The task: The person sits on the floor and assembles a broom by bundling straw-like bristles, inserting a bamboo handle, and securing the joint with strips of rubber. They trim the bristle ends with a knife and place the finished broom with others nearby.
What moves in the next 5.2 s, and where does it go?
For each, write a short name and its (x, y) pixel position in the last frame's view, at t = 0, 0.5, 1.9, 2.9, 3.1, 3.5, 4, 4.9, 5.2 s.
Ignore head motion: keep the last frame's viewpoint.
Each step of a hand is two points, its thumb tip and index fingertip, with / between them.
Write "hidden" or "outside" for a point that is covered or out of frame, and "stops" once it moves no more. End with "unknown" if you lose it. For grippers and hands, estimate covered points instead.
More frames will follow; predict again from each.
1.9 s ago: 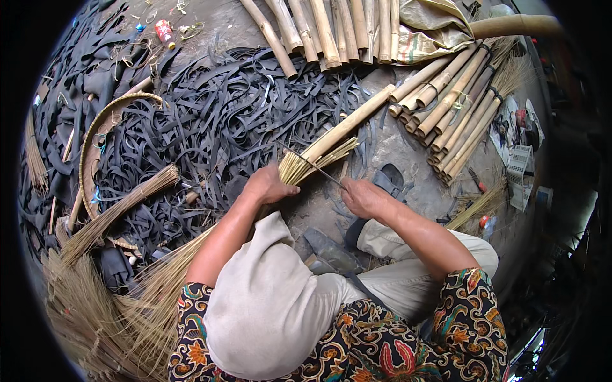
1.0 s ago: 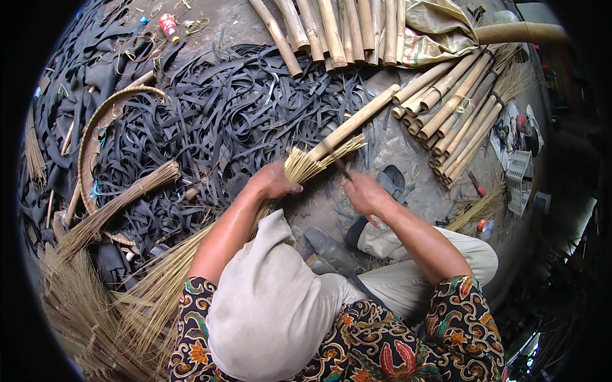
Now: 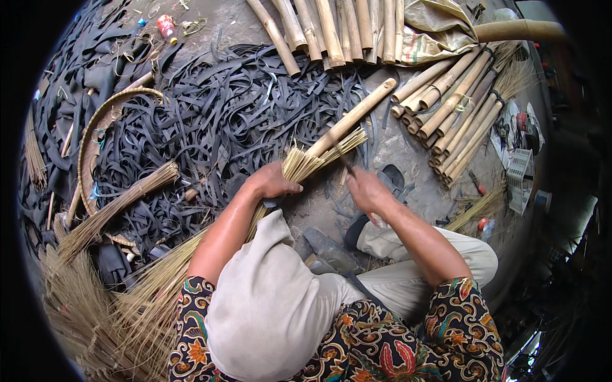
straw broom with bamboo handle: (295, 168) (293, 172) (294, 166) (292, 166) (289, 171) (268, 172) (294, 169) stops
long knife with red and white handle: (346, 164) (351, 155) (348, 160) (338, 169) (374, 136) (365, 132) (366, 151) (358, 145) (352, 144)
left hand: (301, 194)/(297, 177) (295, 193)/(292, 174) (298, 190)/(283, 165) (296, 189)/(279, 163) (294, 194)/(291, 175) (271, 197)/(270, 179) (298, 192)/(292, 167) (299, 188)/(281, 169) (299, 188)/(279, 167)
right hand: (346, 186)/(350, 188) (369, 165)/(374, 166) (342, 183)/(347, 185) (346, 176)/(349, 179) (373, 149)/(375, 154) (363, 148)/(365, 156) (366, 160)/(369, 166) (364, 155)/(368, 161) (365, 157)/(370, 156)

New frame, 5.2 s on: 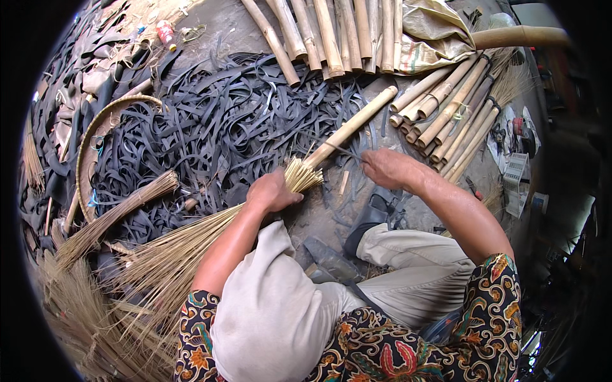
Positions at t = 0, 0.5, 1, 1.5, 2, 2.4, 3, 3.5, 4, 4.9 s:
long knife with red and white handle: (352, 155) (343, 172) (326, 191) (319, 195) (339, 178) (322, 188) (321, 192) (331, 186) (333, 182) (316, 196)
right hand: (365, 167)/(369, 166) (341, 189)/(346, 192) (329, 198)/(335, 202) (333, 206)/(340, 208) (339, 199)/(343, 201) (339, 197)/(343, 195) (332, 210)/(338, 209) (336, 200)/(340, 200) (333, 199)/(337, 202) (323, 212)/(328, 211)

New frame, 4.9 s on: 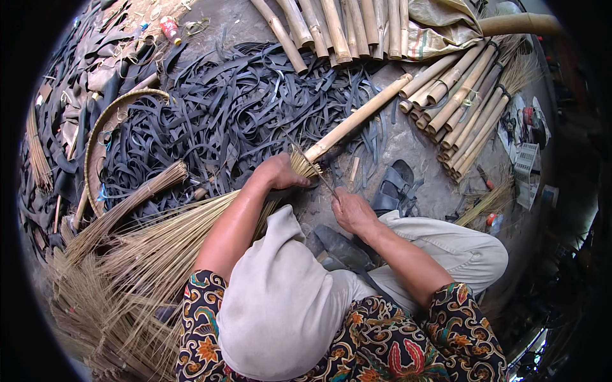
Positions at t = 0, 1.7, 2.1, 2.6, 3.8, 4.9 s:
long knife with red and white handle: (326, 183) (324, 184) (336, 179) (329, 180) (321, 180) (314, 175)
left hand: (307, 184)/(292, 169) (301, 182)/(285, 169) (302, 184)/(295, 174) (301, 185)/(289, 175) (299, 189)/(290, 176) (303, 188)/(298, 184)
right hand: (334, 199)/(339, 198) (336, 196)/(340, 195) (340, 191)/(346, 189) (336, 192)/(343, 191) (330, 195)/(335, 195) (322, 193)/(327, 192)

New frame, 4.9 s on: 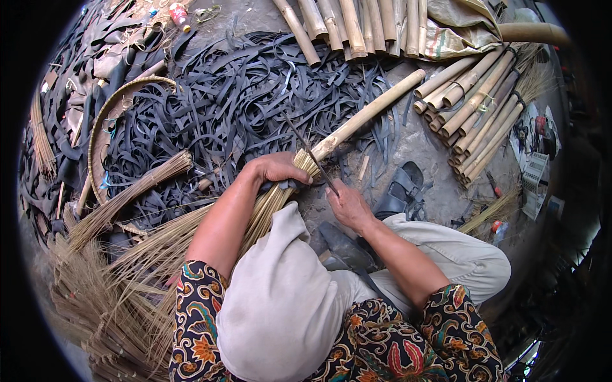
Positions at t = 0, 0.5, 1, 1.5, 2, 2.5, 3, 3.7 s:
long knife with red and white handle: (322, 172) (384, 144) stops
left hand: (310, 185)/(305, 179) (314, 174)/(307, 168) (312, 169)/(305, 172) (311, 179)/(290, 178) (308, 189)/(293, 170) (314, 186)/(301, 176) (307, 185)/(296, 175) (296, 179)/(289, 169)
right hand: (329, 191)/(334, 189) (312, 161)/(312, 167) (315, 151)/(311, 163) (320, 187)/(303, 145) (314, 172)/(297, 153) (315, 172)/(290, 142) (318, 171)/(296, 146) (316, 168)/(304, 152)

